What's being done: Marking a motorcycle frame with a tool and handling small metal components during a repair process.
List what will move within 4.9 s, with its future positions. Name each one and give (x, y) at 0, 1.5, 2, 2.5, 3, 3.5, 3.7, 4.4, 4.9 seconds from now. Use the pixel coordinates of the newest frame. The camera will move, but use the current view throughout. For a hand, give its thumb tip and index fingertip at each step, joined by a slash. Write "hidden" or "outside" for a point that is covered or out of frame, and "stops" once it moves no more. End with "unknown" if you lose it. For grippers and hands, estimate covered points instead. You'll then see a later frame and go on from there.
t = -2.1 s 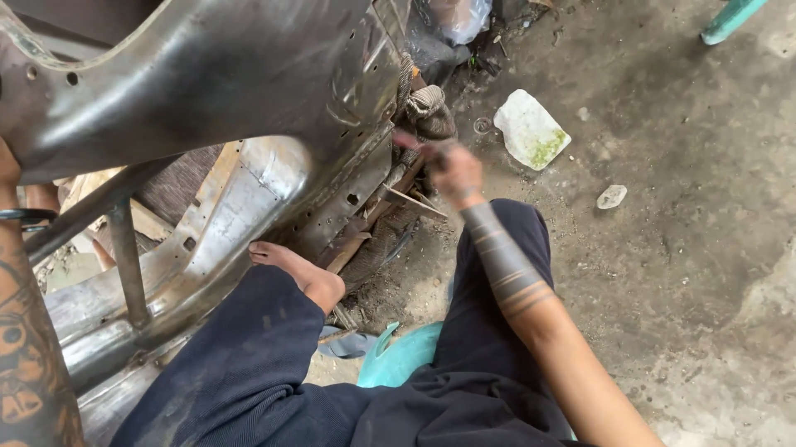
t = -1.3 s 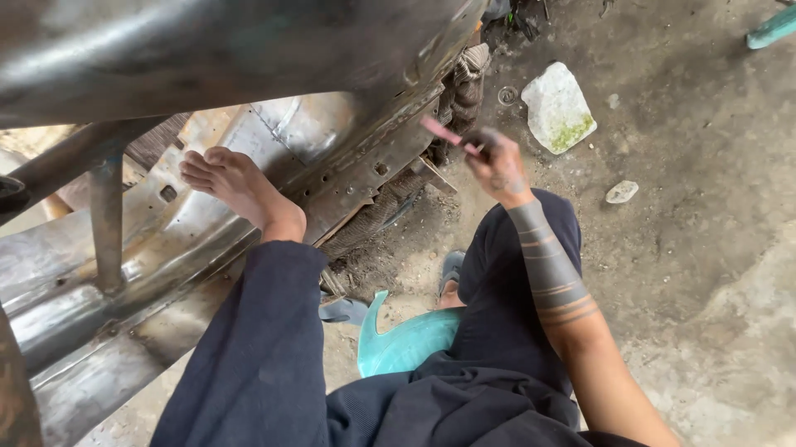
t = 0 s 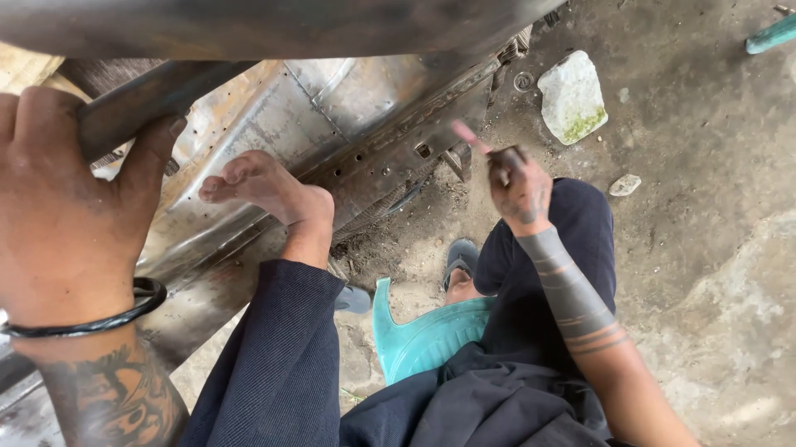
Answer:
red-handled wire brush: (480, 147) (426, 209) (435, 196) (419, 200) stops
left hand: (251, 144)/(214, 135) (234, 118)/(218, 112) (236, 112)/(247, 114) (236, 112)/(250, 114) (236, 131)/(221, 117) (239, 115)/(246, 116) (236, 128)/(221, 118) (233, 133)/(218, 116) (233, 138)/(219, 114)
right hand: (484, 171)/(484, 170) (423, 217)/(423, 216) (435, 213)/(426, 194) (427, 225)/(415, 182) (417, 221)/(413, 182) (419, 219)/(417, 176) stops

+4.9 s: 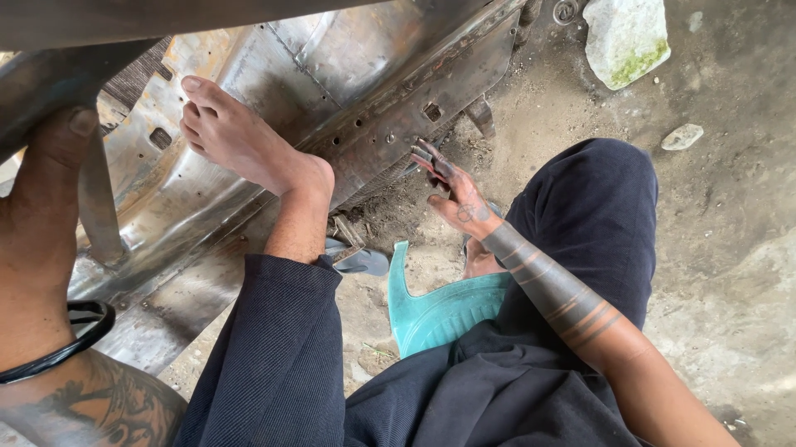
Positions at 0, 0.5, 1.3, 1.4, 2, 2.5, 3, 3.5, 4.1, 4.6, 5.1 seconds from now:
red-handled wire brush: (429, 166) (421, 169) (430, 162) (431, 163) (456, 131) (541, 39) (581, 16) (512, 67) (448, 116) (571, 31) (543, 34)
left hand: (209, 110)/(184, 85) (211, 105)/(185, 82) (215, 109)/(200, 82) (219, 111)/(201, 82) (209, 111)/(196, 89) (210, 104)/(194, 88) (211, 119)/(188, 89) (209, 103)/(183, 87) (194, 97)/(196, 85) (202, 97)/(204, 92) (209, 102)/(184, 93)
right hand: (429, 200)/(423, 140) (428, 199)/(423, 140) (434, 202)/(429, 137) (436, 203)/(430, 139) (463, 151)/(459, 124) (546, 45)/(547, 51) (575, 23)/(578, 19) (524, 82)/(522, 77) (474, 122)/(444, 112) (585, 51)/(567, 34) (562, 52)/(540, 35)

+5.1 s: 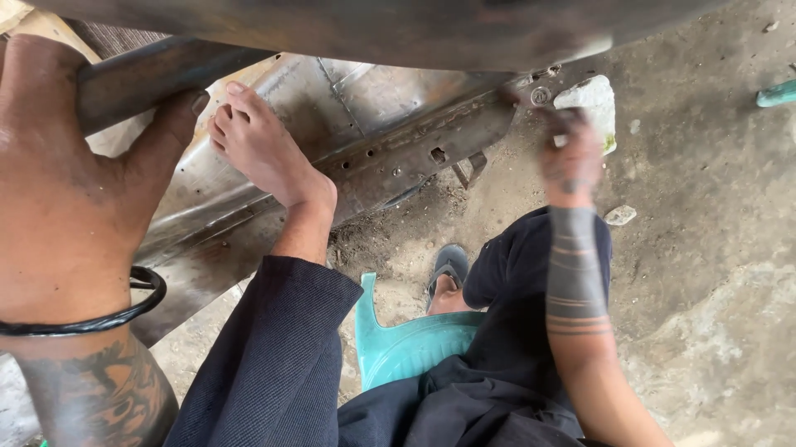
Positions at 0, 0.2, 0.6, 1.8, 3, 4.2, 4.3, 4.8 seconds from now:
red-handled wire brush: (541, 110) (535, 121) (515, 151) (474, 176) (452, 168) (503, 124) (525, 119) (505, 119)
right hand: (554, 128)/(539, 111) (548, 139)/(531, 125) (530, 169)/(514, 152) (498, 178)/(485, 166) (469, 172)/(459, 164) (515, 131)/(510, 126) (530, 129)/(529, 120) (518, 124)/(515, 112)

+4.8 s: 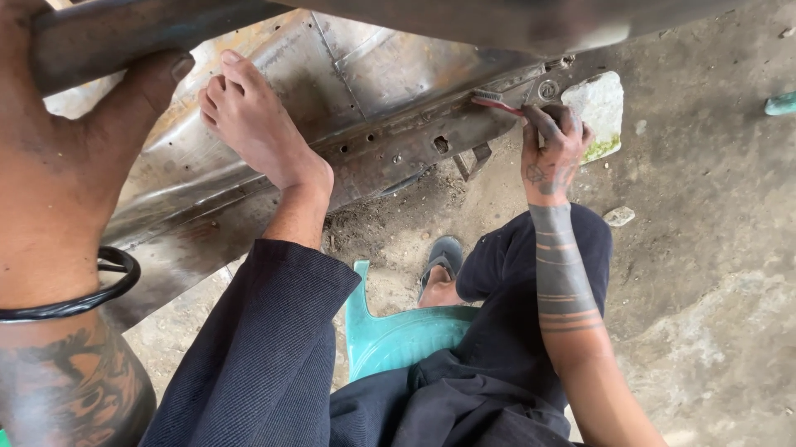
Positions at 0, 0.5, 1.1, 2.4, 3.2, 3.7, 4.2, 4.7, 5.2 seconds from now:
red-handled wire brush: (512, 109) (477, 113) (491, 107) (411, 143) (435, 157) (427, 166) (440, 142) (404, 205) (386, 214)
left hand: (236, 78)/(221, 60) (235, 77)/(219, 58) (235, 81)/(219, 58) (233, 66)/(217, 63) (223, 59)/(230, 58) (228, 63)/(224, 61) (220, 60)/(245, 64) (229, 65)/(231, 65) (221, 60)/(244, 62)
right hand: (525, 116)/(523, 103) (492, 114)/(490, 104) (501, 105)/(511, 97) (434, 143)/(428, 139) (451, 154)/(448, 154) (442, 164)/(436, 160) (457, 153)/(450, 149) (412, 215)/(406, 211) (387, 228)/(393, 228)

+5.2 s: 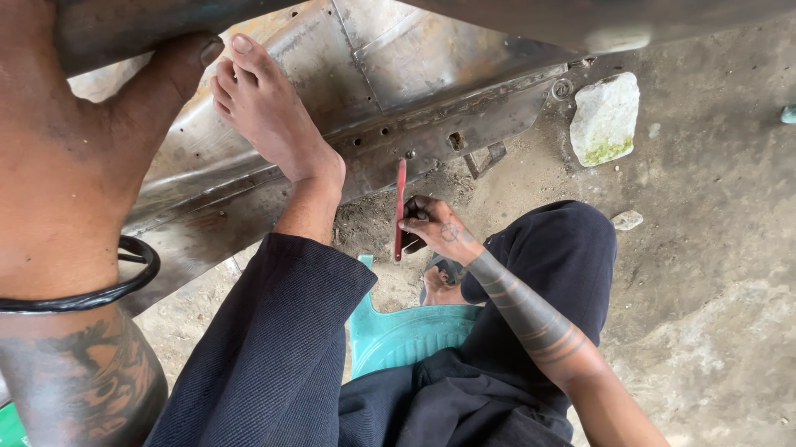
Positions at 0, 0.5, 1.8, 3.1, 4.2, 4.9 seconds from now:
red-handled wire brush: (399, 210) (404, 206) (422, 180) (495, 140) (550, 119) (516, 142)
left hand: (246, 45)/(267, 48) (247, 45)/(267, 50) (249, 47)/(256, 46) (245, 46)/(252, 36) stops
right hand: (400, 224)/(406, 225) (404, 219)/(402, 226) (424, 194)/(420, 194) (484, 155)/(481, 154) (564, 125)/(573, 120) (535, 143)/(540, 141)

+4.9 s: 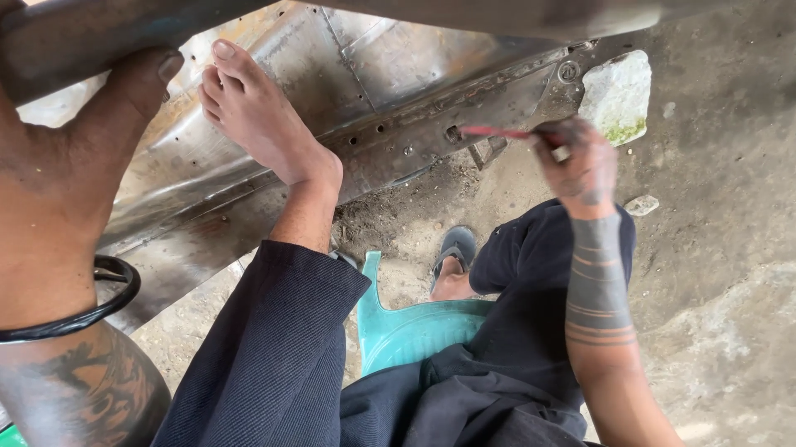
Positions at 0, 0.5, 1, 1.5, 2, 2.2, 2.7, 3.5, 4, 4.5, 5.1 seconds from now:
red-handled wire brush: (515, 134) (563, 117) (568, 125) (573, 128) (513, 143) (469, 158) (405, 205) (558, 108) (510, 113) (639, 78) (571, 81)
right hand: (535, 134)/(540, 131) (576, 123)/(579, 123) (578, 128)/(583, 130) (582, 130)/(591, 131) (544, 152)/(532, 145) (496, 176)/(491, 161) (431, 220)/(423, 201) (573, 131)/(570, 122) (543, 124)/(537, 111) (623, 119)/(626, 107) (551, 115)/(557, 101)

